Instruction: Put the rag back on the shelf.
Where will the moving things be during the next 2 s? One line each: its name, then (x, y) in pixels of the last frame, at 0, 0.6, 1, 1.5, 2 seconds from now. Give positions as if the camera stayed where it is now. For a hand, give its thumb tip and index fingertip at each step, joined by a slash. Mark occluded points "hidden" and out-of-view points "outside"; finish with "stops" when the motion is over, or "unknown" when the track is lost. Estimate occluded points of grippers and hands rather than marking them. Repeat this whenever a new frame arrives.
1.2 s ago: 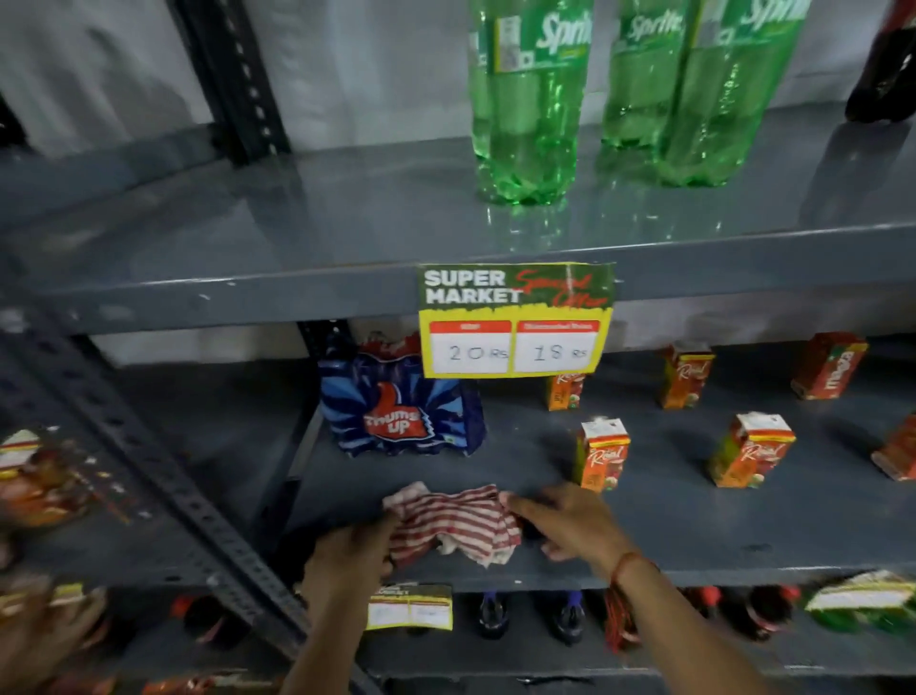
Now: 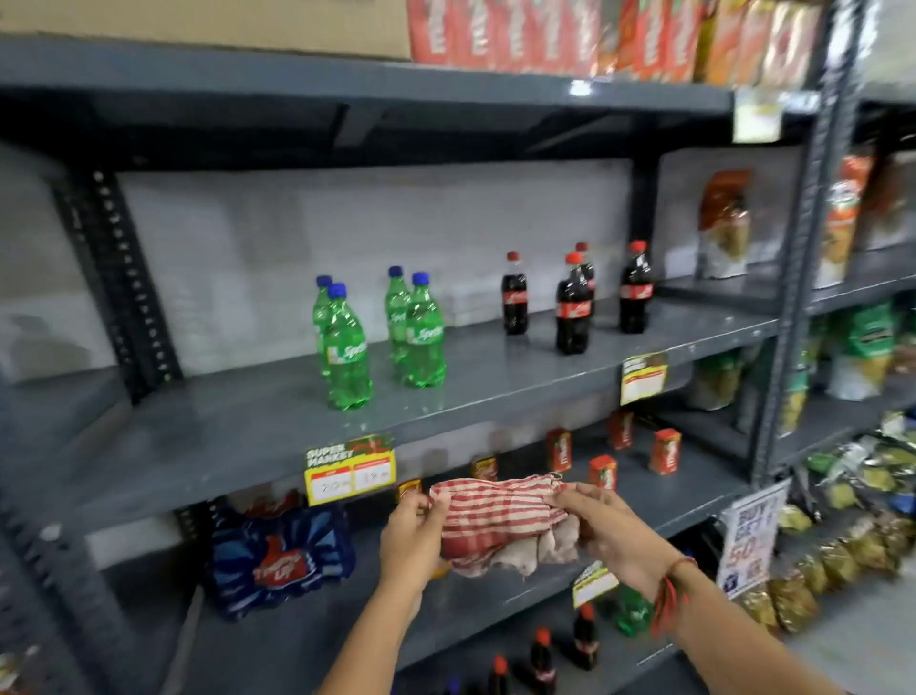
red and white striped rag: (501, 524) (724, 349) (731, 305) (710, 319) (717, 322)
left hand: (445, 492)/(446, 516) (681, 351)/(680, 335) (687, 293)/(690, 283) (666, 308)/(662, 300) (664, 313)/(663, 306)
right hand: (543, 503)/(542, 506) (763, 312)/(758, 321) (761, 269)/(757, 284) (730, 292)/(720, 299) (729, 289)/(723, 287)

